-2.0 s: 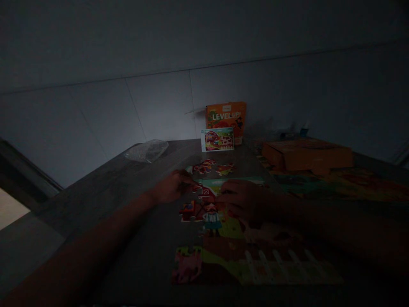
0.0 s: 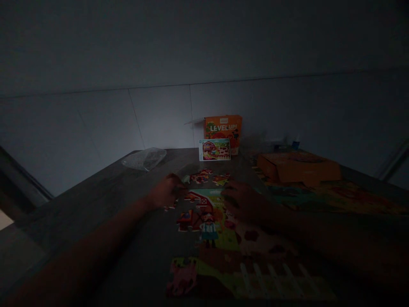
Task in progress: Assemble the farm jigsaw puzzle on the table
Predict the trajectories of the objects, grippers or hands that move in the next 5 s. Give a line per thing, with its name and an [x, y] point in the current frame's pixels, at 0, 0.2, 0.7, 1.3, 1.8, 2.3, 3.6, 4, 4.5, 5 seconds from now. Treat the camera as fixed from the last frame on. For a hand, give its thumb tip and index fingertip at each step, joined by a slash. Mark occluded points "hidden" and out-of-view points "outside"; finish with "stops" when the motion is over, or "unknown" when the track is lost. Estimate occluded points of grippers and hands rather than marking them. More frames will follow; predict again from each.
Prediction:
sky and barn roof puzzle piece: [186, 179] [186, 180] [184, 184] [190, 192] [188, 197] [176, 192] [179, 194] stops
left hand: [189, 193]/[190, 194] [190, 190]/[191, 183] [183, 187]/[185, 188] [189, 189]/[190, 190] [183, 195]/[183, 199] [169, 188]/[173, 192] [183, 197]/[186, 197] [182, 196]/[185, 197] [184, 198]/[188, 193] [181, 193]/[187, 189]

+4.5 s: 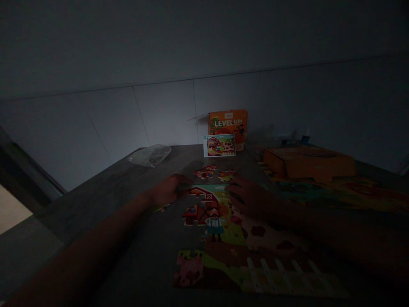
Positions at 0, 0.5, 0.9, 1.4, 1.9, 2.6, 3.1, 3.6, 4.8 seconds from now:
green and brown puzzle piece: [226, 175] [226, 175] [226, 175] [226, 175] [226, 175] [222, 175] [210, 173] [208, 176] [206, 178]
red barn window puzzle piece: [201, 174] [201, 174] [201, 174] [201, 174] [201, 174] [201, 174] [195, 175] [194, 184] [201, 194]
left hand: [189, 193]/[193, 188] [185, 188]/[192, 184] [187, 190]/[193, 192] [182, 192]/[185, 191] [178, 193]/[185, 191] [183, 194]/[188, 194] [202, 189]/[203, 178] [194, 181]/[193, 183] [197, 197]/[200, 192]
right hand: [231, 197]/[227, 196] [231, 197]/[228, 197] [231, 197]/[227, 195] [231, 197]/[227, 196] [232, 195]/[231, 196] [219, 172]/[228, 170] [211, 166]/[213, 166] [208, 172]/[212, 177] [207, 177]/[206, 175]

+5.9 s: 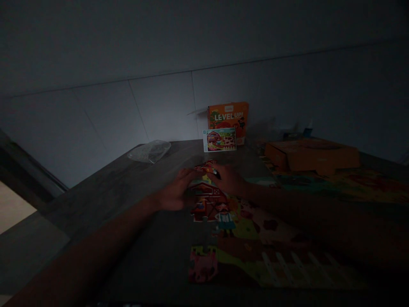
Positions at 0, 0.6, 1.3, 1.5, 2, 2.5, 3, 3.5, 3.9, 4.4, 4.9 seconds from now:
green and brown puzzle piece: [206, 175] [206, 174] [206, 174] [204, 176] [202, 182] [199, 229] [201, 238] stops
left hand: [197, 198]/[208, 179] [192, 195]/[210, 195] [184, 192]/[199, 202] [187, 182]/[196, 183] [197, 179]/[203, 175] [200, 219]/[197, 218] [203, 234]/[200, 225] [202, 256]/[216, 227] [204, 258]/[212, 232] [205, 255]/[210, 231] [203, 254]/[210, 234]
right hand: [208, 174]/[208, 173] [208, 175]/[207, 171] [208, 174]/[206, 171] [207, 178]/[207, 177] [207, 174]/[211, 183] [208, 171]/[206, 179] [208, 173]/[209, 181] [207, 174]/[212, 182] stops

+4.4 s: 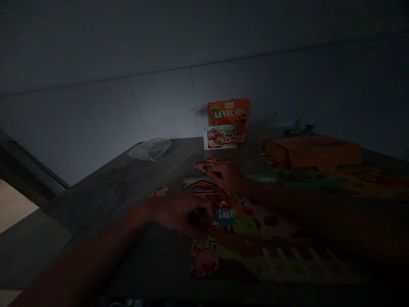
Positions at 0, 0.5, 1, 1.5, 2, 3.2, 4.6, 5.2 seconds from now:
red barn wall puzzle piece: [201, 165] [201, 165] [201, 165] [201, 165] [201, 165] [204, 171] [202, 169] [199, 187]
left hand: [206, 251]/[211, 227] [204, 250]/[211, 230] [209, 241]/[213, 230] [207, 226]/[206, 225] [196, 208]/[192, 209] [197, 183]/[200, 176] [199, 174]/[199, 161] [195, 191]/[191, 194]
right hand: [208, 172]/[214, 181] [208, 173]/[216, 181] [209, 178]/[212, 183] [213, 171]/[213, 167] [216, 170]/[214, 163] [209, 178]/[202, 167] [212, 169]/[205, 169] [205, 182]/[202, 183]

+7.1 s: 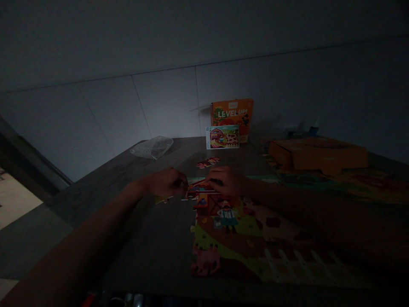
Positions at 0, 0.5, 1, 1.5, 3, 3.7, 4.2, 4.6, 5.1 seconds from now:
red barn wall puzzle piece: [189, 194] [189, 189] [191, 181] [192, 203] [186, 207] stops
lime green and pink puzzle piece: [164, 199] [164, 199] [164, 199] [164, 199] [164, 199] [164, 199] [164, 199] [168, 196] [175, 196]
left hand: [186, 194]/[185, 193] [184, 196]/[189, 194] [185, 183]/[184, 189] [191, 218]/[195, 203] [190, 217]/[189, 201] [193, 215]/[188, 205] [170, 191]/[160, 183] [164, 208]/[158, 197] [173, 193]/[173, 188]

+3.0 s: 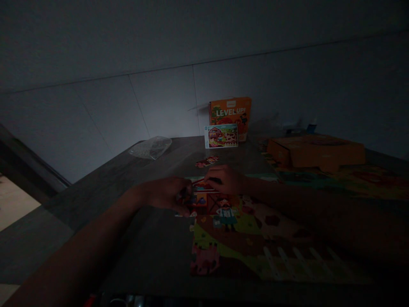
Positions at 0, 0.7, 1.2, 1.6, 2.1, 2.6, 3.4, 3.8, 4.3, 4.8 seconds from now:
lime green and pink puzzle piece: [162, 198] [162, 198] [162, 198] [167, 196] [173, 196] [184, 226] stops
left hand: [190, 216]/[188, 201] [192, 215]/[187, 204] [169, 191]/[159, 183] [163, 208]/[157, 197] [172, 193]/[172, 188] [186, 221]/[176, 220] [189, 246]/[192, 219] [190, 231]/[194, 212] [191, 219]/[187, 209] [194, 223]/[183, 212]

